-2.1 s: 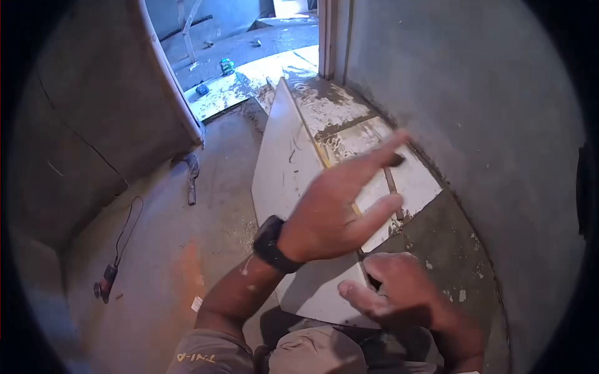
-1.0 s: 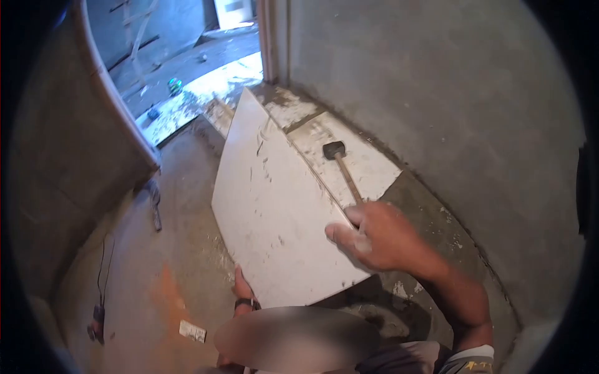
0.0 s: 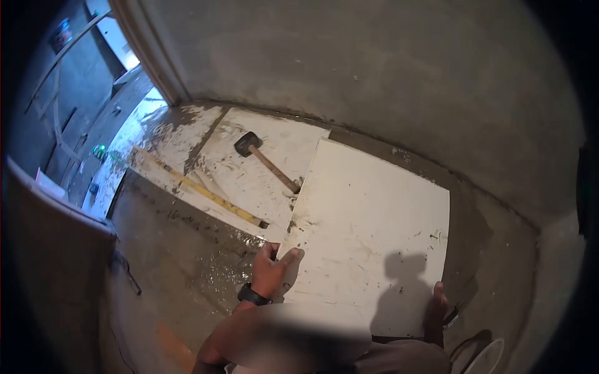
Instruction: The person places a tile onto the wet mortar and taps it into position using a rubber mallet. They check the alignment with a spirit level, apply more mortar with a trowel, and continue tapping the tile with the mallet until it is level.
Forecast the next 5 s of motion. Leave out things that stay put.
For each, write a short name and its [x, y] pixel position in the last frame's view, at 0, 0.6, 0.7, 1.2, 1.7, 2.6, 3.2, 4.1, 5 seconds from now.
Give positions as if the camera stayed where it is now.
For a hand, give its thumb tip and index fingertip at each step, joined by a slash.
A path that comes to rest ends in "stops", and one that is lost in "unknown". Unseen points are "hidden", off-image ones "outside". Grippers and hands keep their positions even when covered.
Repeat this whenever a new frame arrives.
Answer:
large white square tile: [371, 237] [374, 210] [375, 211] [377, 206] [375, 206] [375, 208] [374, 208] [369, 208] [369, 208]
left hand: [294, 251]/[284, 250] [315, 205]/[302, 213] [317, 204]/[303, 213] [323, 199]/[306, 207] [324, 200]/[305, 208] [321, 201]/[305, 207] [320, 205]/[304, 209] [301, 193]/[281, 179] [319, 256]/[294, 234]
right hand: [439, 284]/[432, 298] [435, 247]/[431, 260] [438, 246]/[431, 257] [440, 242]/[436, 254] [437, 240]/[432, 252] [438, 240]/[434, 253] [438, 242]/[437, 249] [443, 228]/[450, 226] [272, 181]/[276, 168]

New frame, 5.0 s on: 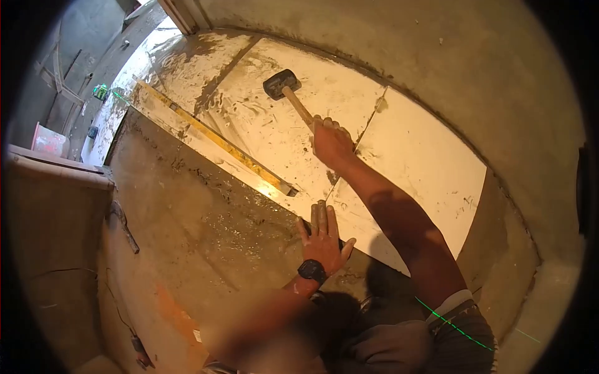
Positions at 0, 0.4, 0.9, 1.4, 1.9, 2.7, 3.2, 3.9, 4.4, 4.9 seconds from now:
black rubber mallet with wooden handle: [299, 108] [382, 125] [413, 246] [405, 253] [473, 257] [468, 217] [469, 204] [481, 178] [478, 172] [476, 173]
left hand: [352, 238]/[327, 208] [361, 236]/[331, 203] [363, 238]/[331, 203] [361, 240]/[327, 206] [389, 234]/[374, 192] [390, 231]/[372, 191] [381, 225]/[362, 185] [422, 174]/[417, 139] [423, 178]/[413, 142] unknown
right hand: [309, 136]/[317, 120] [378, 170]/[385, 157] [412, 268]/[410, 265] [402, 276]/[403, 272] [458, 276]/[443, 273] [471, 245]/[457, 246] [476, 227]/[462, 233] [482, 208]/[473, 210] [479, 192]/[471, 203] [477, 192]/[464, 203]

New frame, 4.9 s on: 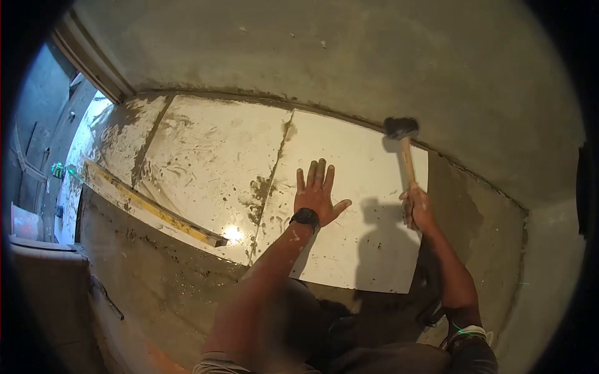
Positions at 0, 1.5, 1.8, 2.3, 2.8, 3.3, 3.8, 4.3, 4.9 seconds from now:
black rubber mallet with wooden handle: [408, 166] [415, 237] [425, 181] [410, 203] [408, 237] [409, 248] [417, 211] [412, 254] [394, 244]
right hand: [414, 186]/[404, 201] [419, 258]/[417, 258] [429, 207]/[422, 220] [416, 226]/[407, 241] [411, 258]/[409, 267] [412, 268]/[412, 275] [419, 238]/[414, 249] [416, 275]/[414, 281] [397, 270]/[401, 269]

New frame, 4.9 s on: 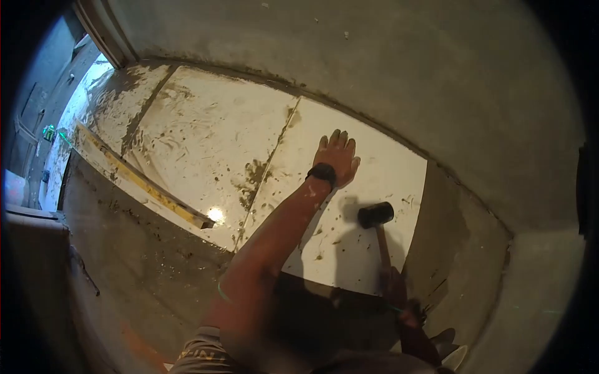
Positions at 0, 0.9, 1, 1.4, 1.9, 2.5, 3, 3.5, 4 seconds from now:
black rubber mallet with wooden handle: [383, 247] [383, 254] [384, 253] [401, 231] [427, 194] [396, 199] [375, 247] [364, 251] [377, 259]
left hand: [357, 162]/[349, 141] [375, 149]/[366, 124] [376, 152]/[369, 125] [363, 183]/[360, 160] [360, 190]/[357, 166] [310, 185]/[284, 154] [315, 199]/[293, 165] [318, 213]/[298, 180] unknown
right hand: [384, 274]/[387, 273] [382, 275]/[385, 280] [382, 277]/[385, 278] [406, 253]/[408, 259] [428, 224]/[441, 221] [404, 232]/[410, 216] [390, 272]/[395, 255] [374, 269]/[381, 256] [379, 278]/[384, 270]

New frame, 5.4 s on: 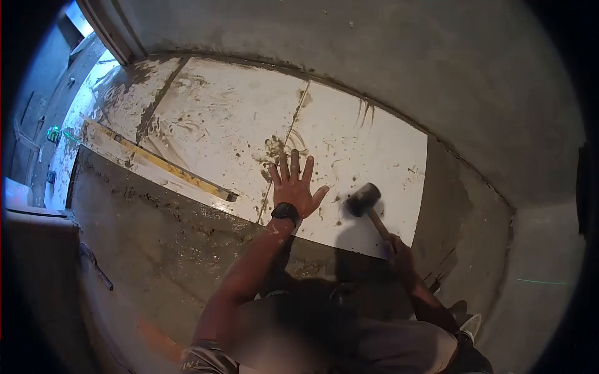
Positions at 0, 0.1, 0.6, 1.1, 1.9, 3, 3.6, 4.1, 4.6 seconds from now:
black rubber mallet with wooden handle: [378, 223] [378, 228] [378, 230] [377, 232] [377, 230] [378, 230] [377, 229] [411, 230] [439, 234]
left hand: [326, 188]/[308, 156] [325, 188]/[308, 156] [322, 191]/[304, 158] [287, 183]/[250, 150] [291, 202]/[281, 156] [185, 280]/[164, 283] [270, 257]/[252, 235] [327, 239]/[327, 212] [339, 255]/[341, 223]
right hand: [388, 241]/[392, 234] [384, 247]/[388, 242] [383, 250]/[386, 244] [384, 250]/[388, 242] [384, 249]/[388, 241] [386, 247]/[390, 239] [382, 250]/[388, 240] [413, 252]/[414, 251] [436, 252]/[438, 255]

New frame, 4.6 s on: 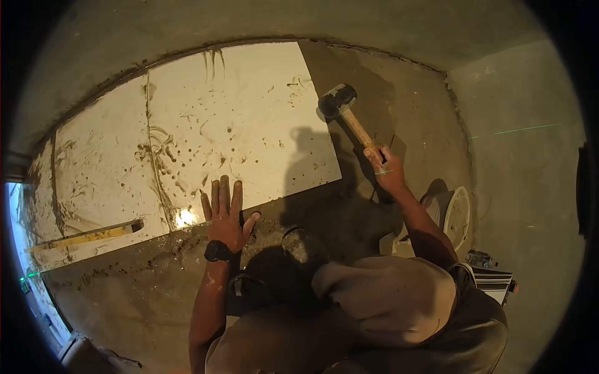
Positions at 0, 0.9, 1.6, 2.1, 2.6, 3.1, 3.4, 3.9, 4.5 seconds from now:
black rubber mallet with wooden handle: [358, 130] [329, 165] [345, 162] [298, 125] [301, 138] [288, 122] [262, 146] [264, 142] [265, 140]
left hand: [258, 214]/[237, 183] [256, 214]/[236, 184] [257, 216]/[237, 185] [211, 188]/[180, 172] [201, 189]/[167, 174] unknown
right hand: [365, 152]/[372, 152] [341, 185]/[351, 184] [353, 180]/[361, 180] [318, 140]/[326, 144] [312, 156]/[317, 150] [304, 145]/[306, 141] [278, 161]/[280, 154] [280, 162]/[284, 151] [281, 162]/[285, 149]

